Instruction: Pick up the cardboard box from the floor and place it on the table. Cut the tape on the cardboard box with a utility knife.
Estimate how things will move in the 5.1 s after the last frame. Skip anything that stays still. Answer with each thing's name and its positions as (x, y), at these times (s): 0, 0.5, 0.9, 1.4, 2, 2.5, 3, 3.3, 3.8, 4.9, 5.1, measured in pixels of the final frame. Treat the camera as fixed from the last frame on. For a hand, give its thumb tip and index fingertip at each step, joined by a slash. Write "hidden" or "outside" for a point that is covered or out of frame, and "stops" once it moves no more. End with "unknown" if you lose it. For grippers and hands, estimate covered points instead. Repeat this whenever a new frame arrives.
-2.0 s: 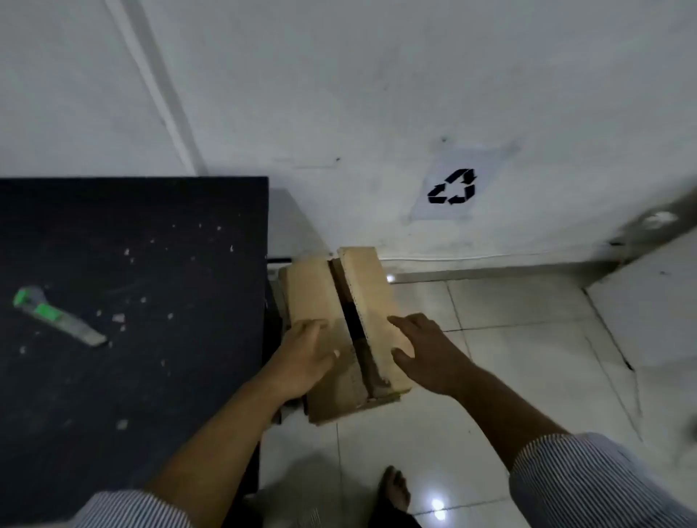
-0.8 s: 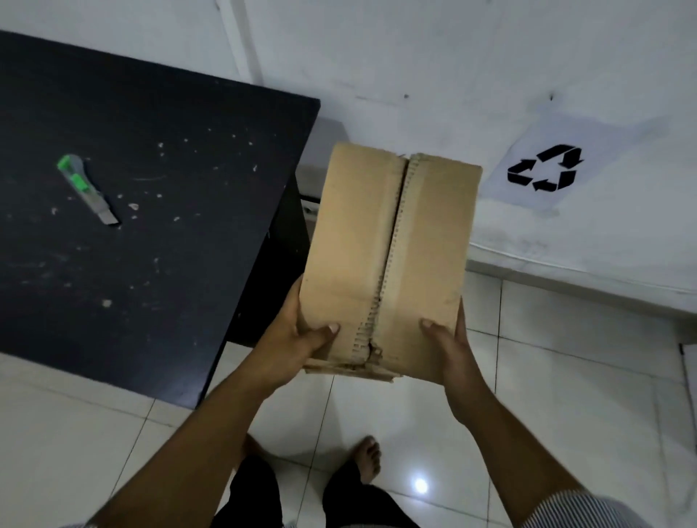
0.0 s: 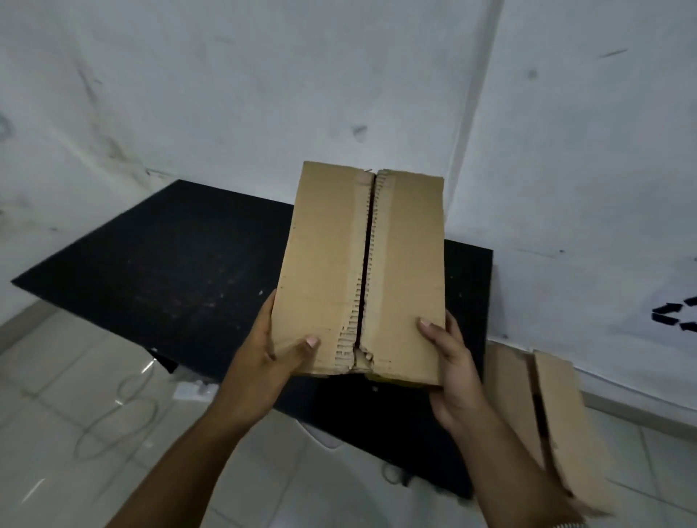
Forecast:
brown cardboard box with yellow printed inside: (364, 274) (269, 233) (253, 216) (191, 202) (200, 207) (195, 216) (187, 220) (183, 224) (181, 230) (238, 233) (241, 234)
left hand: (317, 337)/(290, 284) (227, 263)/(216, 242) (226, 248)/(233, 239) (181, 181)/(202, 178) (237, 205)/(250, 184) (188, 194)/(207, 170) (159, 203)/(171, 176) (155, 206)/(163, 204) (157, 247)/(169, 217) (215, 259)/(232, 236) (216, 258)/(233, 235)
right hand: (415, 326)/(422, 305) (306, 256)/(328, 249) (257, 213)/(296, 212) (189, 196)/(233, 195) (162, 224)/(223, 220) (220, 244)/(238, 262) (202, 242)/(228, 260) (196, 239)/(224, 255) (188, 254)/(222, 254) (323, 279)/(343, 284) (331, 286)/(339, 295)

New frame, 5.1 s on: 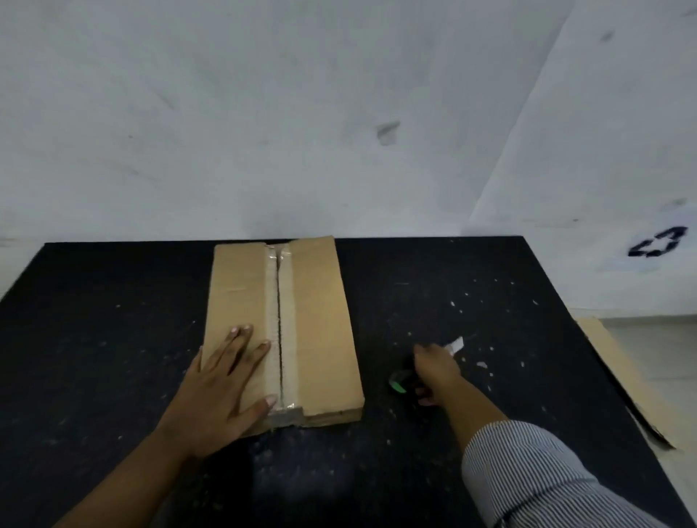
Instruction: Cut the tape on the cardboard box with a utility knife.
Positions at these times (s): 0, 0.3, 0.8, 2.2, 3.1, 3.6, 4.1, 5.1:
brown cardboard box with yellow printed inside: (282, 334) (283, 332) (281, 335) (281, 338) (267, 301) stops
green and grey utility knife: (425, 367) (402, 313) (294, 279) (268, 319) (284, 352) (295, 382) (297, 382) (296, 392)
left hand: (272, 394)/(263, 339) (262, 368)/(251, 327) (263, 254)/(265, 236) (264, 245)/(268, 248) (271, 367)/(247, 296) (275, 378)/(294, 323) (272, 354)/(281, 335) (281, 340)/(284, 332)
right hand: (420, 351)/(424, 355) (388, 320)/(405, 280) (301, 278)/(292, 299) (253, 327)/(267, 295) (279, 366)/(282, 359) (297, 420)/(296, 358) (291, 392)/(301, 355) (294, 396)/(297, 367)

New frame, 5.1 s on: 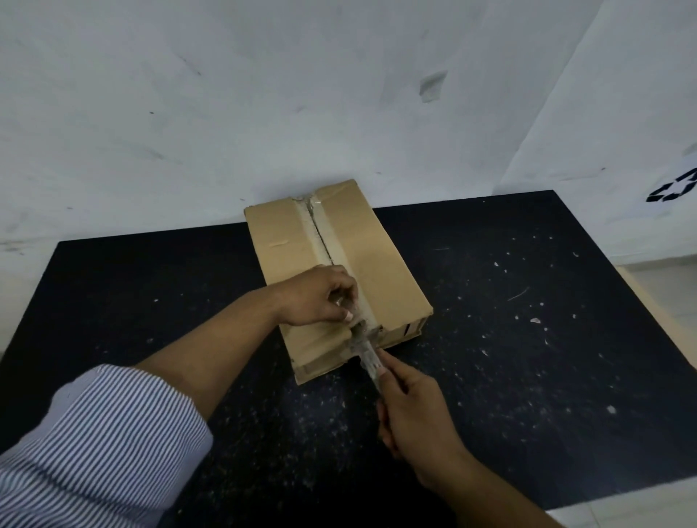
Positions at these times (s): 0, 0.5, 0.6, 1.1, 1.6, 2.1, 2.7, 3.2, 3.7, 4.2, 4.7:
brown cardboard box with yellow printed inside: (335, 277) (332, 276) (332, 277) (330, 277) (327, 278) (361, 308) (344, 331) (348, 316) (321, 275) (318, 280) (312, 279)
green and grey utility knife: (374, 368) (405, 359) (405, 353) (383, 346) (416, 340) (436, 296) (454, 299) (443, 305) (390, 351) (407, 338) (408, 334)
left hand: (352, 318)/(353, 309) (351, 309)/(367, 283) (353, 301)/(378, 282) (359, 301)/(379, 286) (354, 307)/(373, 290) (359, 361)/(381, 328) (350, 324)/(314, 261) (336, 287)/(371, 251) (366, 297)/(373, 284) (353, 333)/(356, 299) (354, 332)/(356, 306)
right hand: (382, 371)/(375, 343) (406, 365)/(398, 335) (405, 360)/(402, 327) (404, 364)/(393, 317) (432, 354)/(414, 315) (408, 300)/(430, 302) (426, 318)/(433, 316) (431, 322)/(443, 318) (362, 338)/(358, 332) (385, 324)/(385, 338) (395, 325)/(393, 350)

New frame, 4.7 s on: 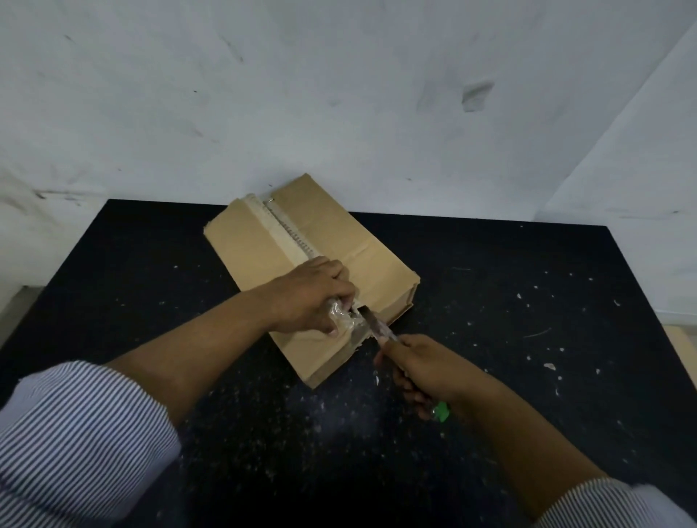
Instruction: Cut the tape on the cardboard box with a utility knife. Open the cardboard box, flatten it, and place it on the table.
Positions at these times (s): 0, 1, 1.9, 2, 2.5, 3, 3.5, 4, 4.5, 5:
brown cardboard box with yellow printed inside: (310, 274) (310, 275) (298, 282) (298, 283) (292, 280) (287, 276) (285, 278) (288, 285) (309, 324) (311, 325)
green and grey utility knife: (394, 351) (393, 348) (389, 364) (389, 360) (394, 346) (410, 341) (396, 323) (463, 353) (458, 407) (458, 407)
left hand: (341, 336)/(349, 310) (342, 329)/(346, 312) (350, 341)/(345, 327) (353, 339)/(350, 325) (354, 314)/(334, 307) (359, 298)/(367, 277) (353, 290)/(366, 274) (348, 302)/(362, 284) (370, 375)/(375, 327) (318, 372)/(293, 277)
right hand: (383, 338)/(376, 363) (376, 338)/(385, 366) (378, 355)/(384, 384) (377, 350)/(382, 379) (382, 335)/(382, 367) (399, 340)/(405, 355) (406, 325)/(405, 289) (464, 363)/(471, 345) (373, 338)/(388, 302) (327, 358)/(401, 320)

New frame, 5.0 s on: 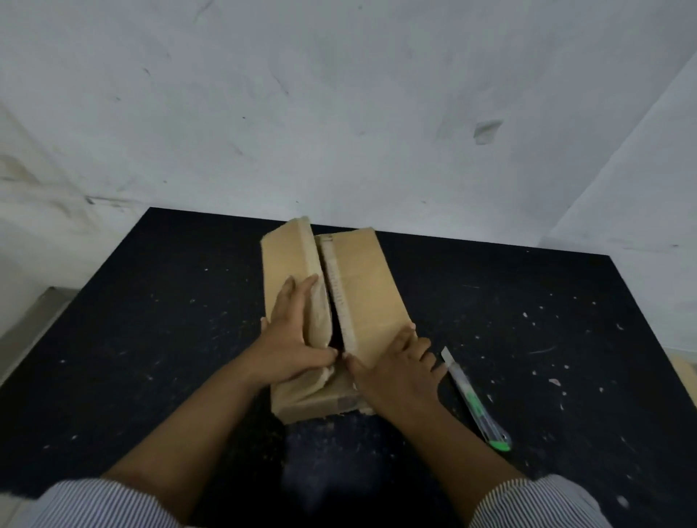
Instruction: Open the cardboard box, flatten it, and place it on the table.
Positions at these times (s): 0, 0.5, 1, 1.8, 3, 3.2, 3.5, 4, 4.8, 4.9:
brown cardboard box with yellow printed inside: (333, 321) (327, 309) (330, 308) (320, 305) (317, 300) (318, 322) (329, 309) (329, 324) (337, 326) (338, 328)
left hand: (339, 362)/(320, 277) (262, 285)/(260, 232) (265, 314)/(245, 282) (283, 317)/(281, 286) (263, 307)/(271, 313) (265, 393)/(287, 367) (280, 372)/(290, 368) (273, 294)/(258, 256) (272, 308)/(266, 263) (273, 309)/(267, 264)
right hand: (346, 352)/(414, 324) (407, 298)/(407, 302) (437, 340)/(454, 308) (388, 322)/(384, 313) (320, 288)/(316, 350) (309, 362)/(316, 399) (313, 387)/(316, 366) (302, 373)/(306, 373) (356, 237)/(354, 222) (358, 247)/(355, 248)

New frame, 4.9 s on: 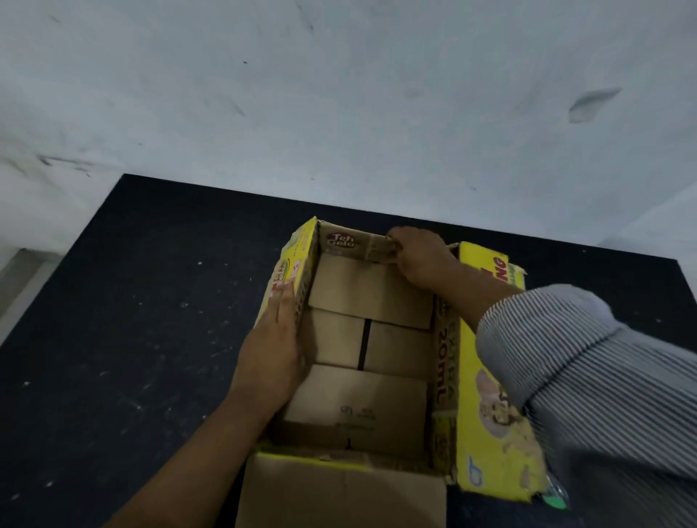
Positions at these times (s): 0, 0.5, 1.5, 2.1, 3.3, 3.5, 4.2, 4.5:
brown cardboard box with yellow printed inside: (370, 357) (373, 350) (288, 328) (245, 325) (242, 321) (242, 319) (254, 368) (253, 374)
left hand: (291, 333)/(282, 276) (288, 326)/(282, 272) (240, 255)/(264, 254) (306, 345)/(250, 222) (236, 223)/(247, 179) (235, 206)/(238, 168) (241, 299)/(241, 257) (213, 323)/(210, 289)
right hand: (393, 249)/(388, 248) (450, 279)/(478, 252) (370, 238)/(347, 246) (332, 291)/(324, 298) (285, 293)/(274, 307) (325, 322)/(323, 352) (302, 412)/(312, 389) (288, 437)/(317, 405)

